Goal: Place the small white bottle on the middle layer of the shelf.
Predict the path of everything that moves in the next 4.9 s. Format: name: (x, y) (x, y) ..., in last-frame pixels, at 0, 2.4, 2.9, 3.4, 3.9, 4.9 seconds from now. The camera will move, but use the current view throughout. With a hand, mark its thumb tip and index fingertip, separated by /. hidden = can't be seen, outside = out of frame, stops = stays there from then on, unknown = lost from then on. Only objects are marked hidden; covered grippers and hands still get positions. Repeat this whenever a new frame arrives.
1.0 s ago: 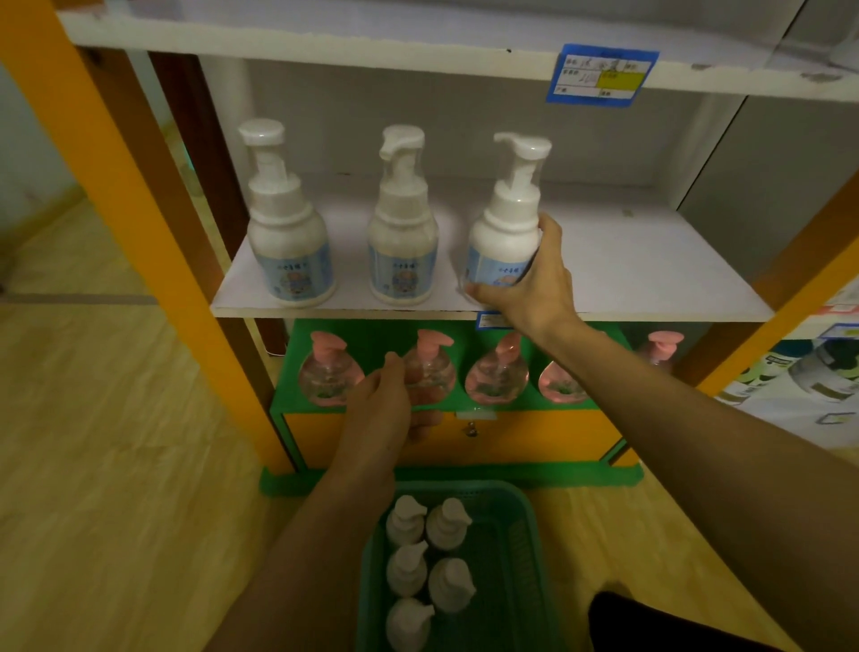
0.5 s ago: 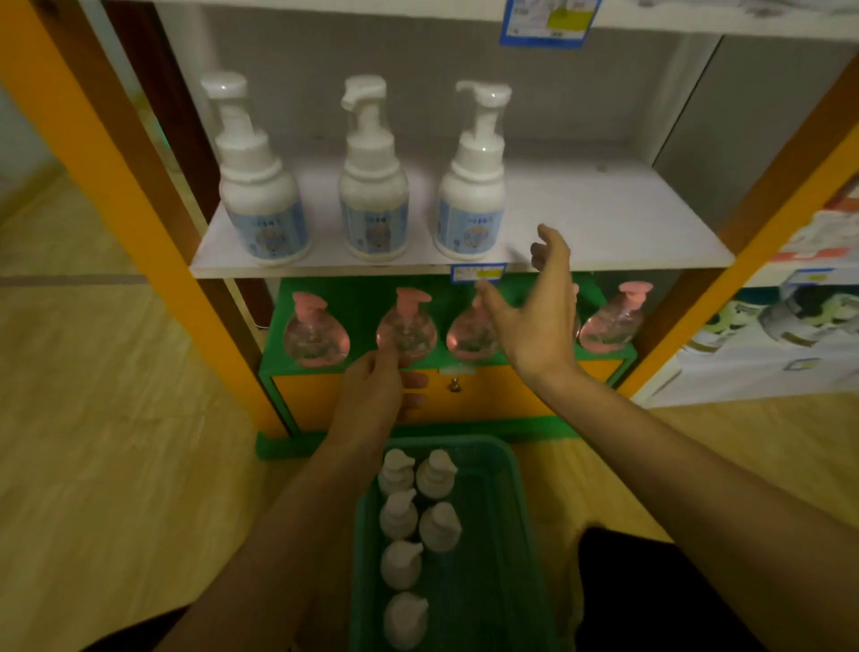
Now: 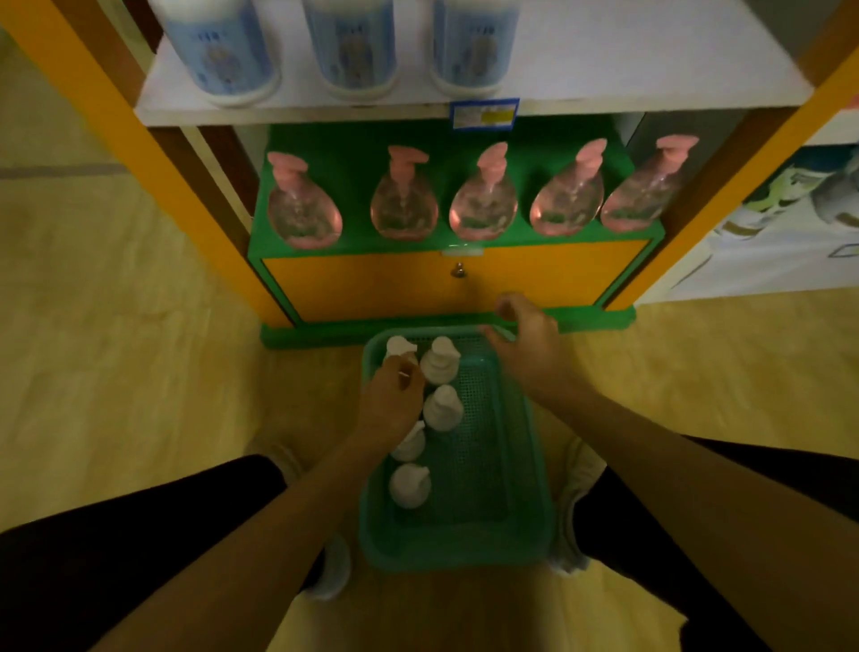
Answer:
small white pump bottle with blue label: (440, 362) hidden hidden (535, 244) (638, 38) outside
small white pump bottle with blue label: (443, 409) hidden hidden (451, 257) (462, 232) (468, 226)

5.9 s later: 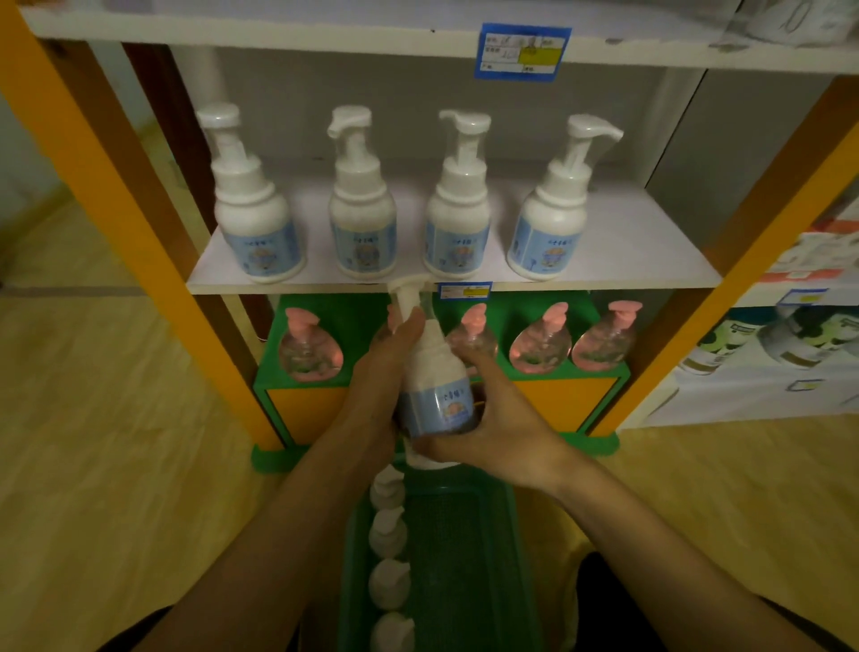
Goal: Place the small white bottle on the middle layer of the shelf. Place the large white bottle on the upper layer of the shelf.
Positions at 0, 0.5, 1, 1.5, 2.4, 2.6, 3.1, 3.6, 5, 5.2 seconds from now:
small white pump bottle with blue label: (432, 380) (622, 292) (670, 217) (661, 223) stops
large white pump bottle: (389, 585) (389, 585) (389, 585) (389, 585) (389, 585) (389, 585) (389, 585) (389, 585) (438, 562) (458, 519)
large white pump bottle: (393, 633) (393, 633) (393, 633) (393, 633) (393, 633) (393, 633) (393, 633) (396, 638) (425, 635) (415, 581)
left hand: (427, 311)/(426, 321) (452, 334)/(472, 336) (498, 335)/(523, 339) (523, 339)/(545, 343) (463, 367)/(485, 372) (422, 407)/(436, 416) (358, 612)/(367, 618) (400, 651)/(387, 617) outside/(426, 598) (429, 601)/(417, 556)
right hand: (417, 449)/(435, 351) (570, 330)/(642, 283) (642, 259)/(708, 205) (629, 263)/(691, 215) (553, 327)/(563, 303) (467, 420)/(459, 415) (436, 579)/(439, 560) (382, 601)/(401, 564) (422, 577)/(447, 550) (461, 527)/(467, 510)

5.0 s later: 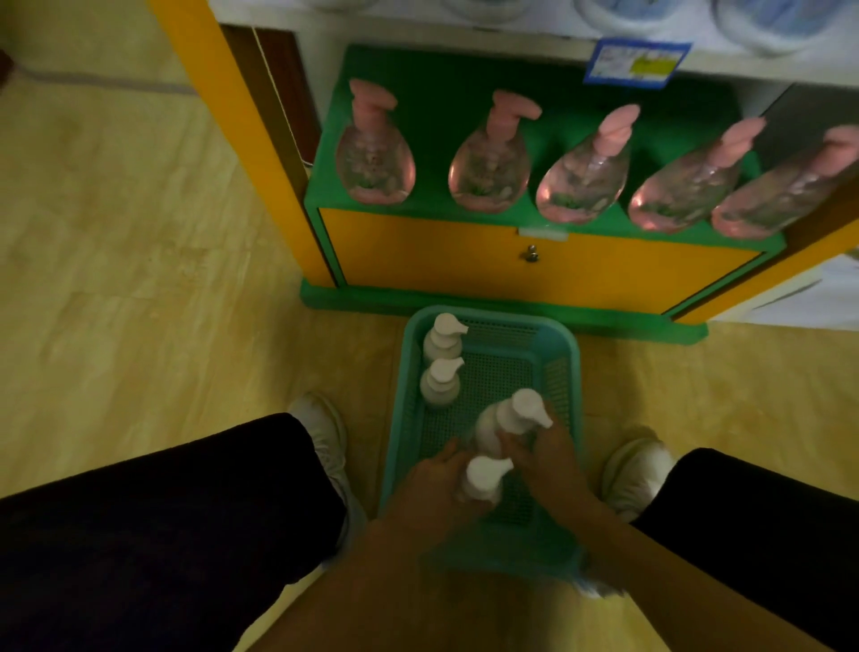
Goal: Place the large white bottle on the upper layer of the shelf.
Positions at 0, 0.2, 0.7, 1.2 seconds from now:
large white pump bottle: (507, 419) (546, 382) (790, 209) (790, 203)
large white pump bottle: (481, 480) (486, 435) (576, 250) (595, 211)
left hand: (495, 502)/(483, 449) (500, 456)/(489, 411) (573, 132)/(581, 136) (612, 86)/(622, 132)
right hand: (489, 430)/(511, 409) (542, 390)/(549, 374) outside/(719, 101) (776, 119)/(698, 158)

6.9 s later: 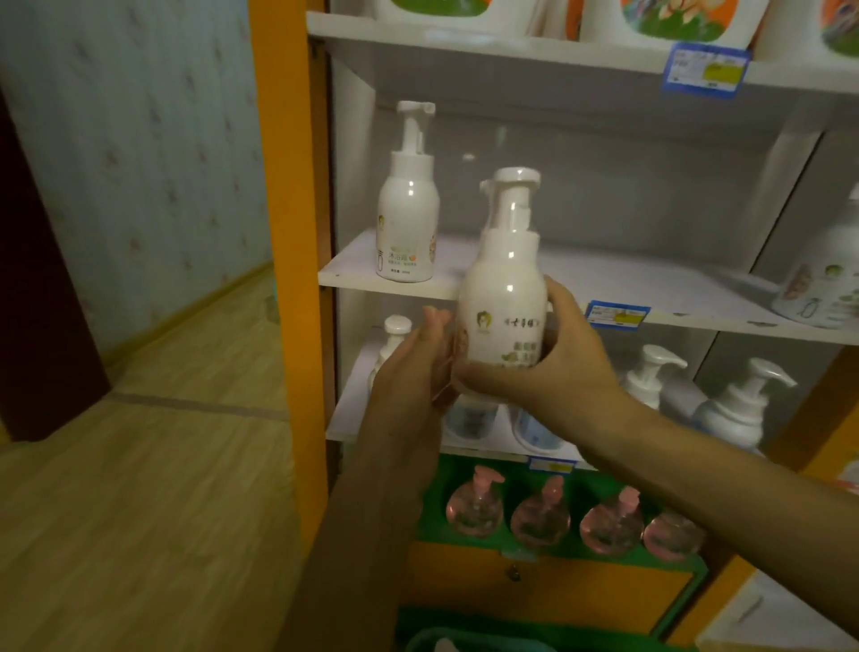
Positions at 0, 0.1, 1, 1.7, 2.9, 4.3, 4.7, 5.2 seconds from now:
large white pump bottle: (502, 296) (523, 257) (502, 217) (497, 224) stops
large white pump bottle: hidden hidden hidden outside outside (585, 617) (635, 531) (619, 538)
large white pump bottle: hidden hidden hidden outside outside outside (601, 587) (570, 553)
right hand: (460, 374)/(511, 277) (470, 334)/(529, 254) (459, 271)/(508, 237) (501, 451)/(510, 436) outside (581, 613)/(576, 568) (667, 469)/(619, 460) (629, 471)/(575, 489)

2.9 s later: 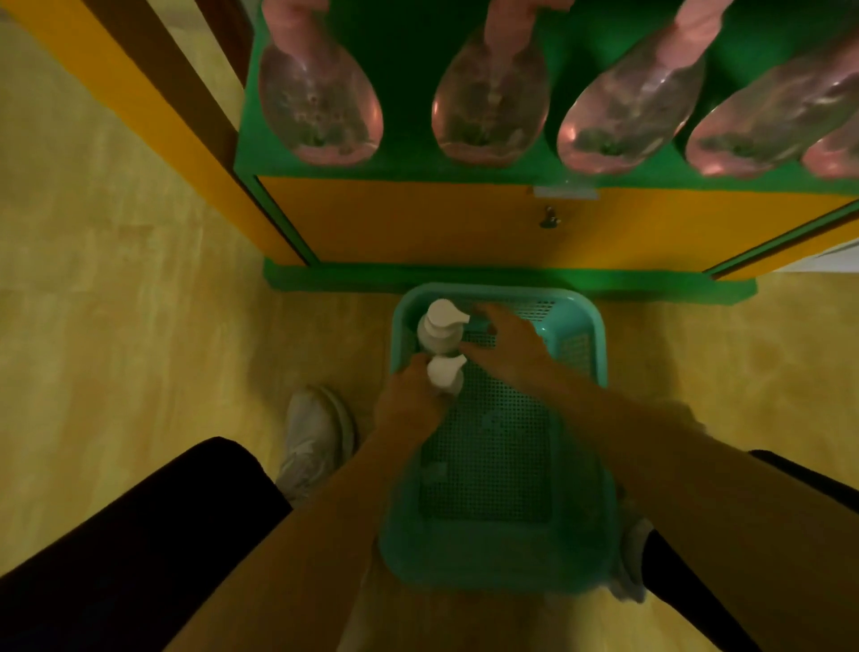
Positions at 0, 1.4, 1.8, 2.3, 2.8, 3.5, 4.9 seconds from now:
large white pump bottle: (442, 327) outside hidden hidden hidden hidden hidden
left hand: (454, 392)/(436, 363) (710, 595)/(654, 436) unknown
right hand: (454, 343)/(471, 308) outside unknown

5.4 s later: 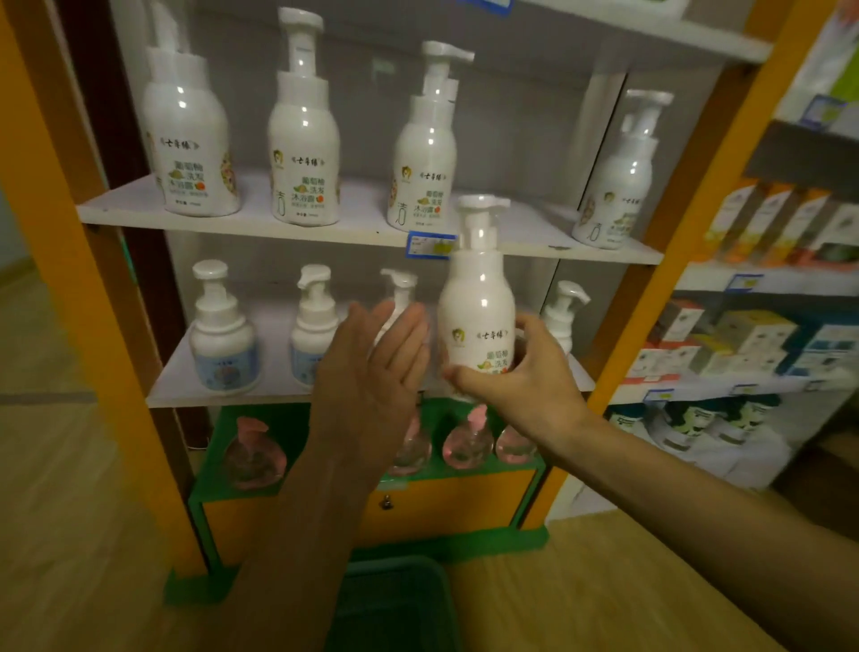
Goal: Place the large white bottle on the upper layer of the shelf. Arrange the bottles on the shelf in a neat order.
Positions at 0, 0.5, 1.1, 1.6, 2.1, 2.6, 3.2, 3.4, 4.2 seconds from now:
large white pump bottle: (476, 307) (571, 175) (538, 174) (533, 175) (533, 175) (533, 175) hidden hidden hidden
left hand: (363, 309)/(406, 307) (395, 322)/(434, 306) (442, 320)/(449, 324) (384, 331)/(425, 316) (323, 363)/(361, 350) (194, 438)/(217, 423) (203, 453)/(228, 451) (204, 460)/(230, 461) (215, 464)/(232, 463)
right hand: (442, 374)/(487, 316) (523, 221)/(570, 197) (502, 217)/(552, 201) (508, 220)/(553, 204) (431, 341)/(435, 326) (353, 405)/(353, 392) (288, 476)/(294, 443) (281, 480)/(288, 447) (271, 507)/(274, 452)

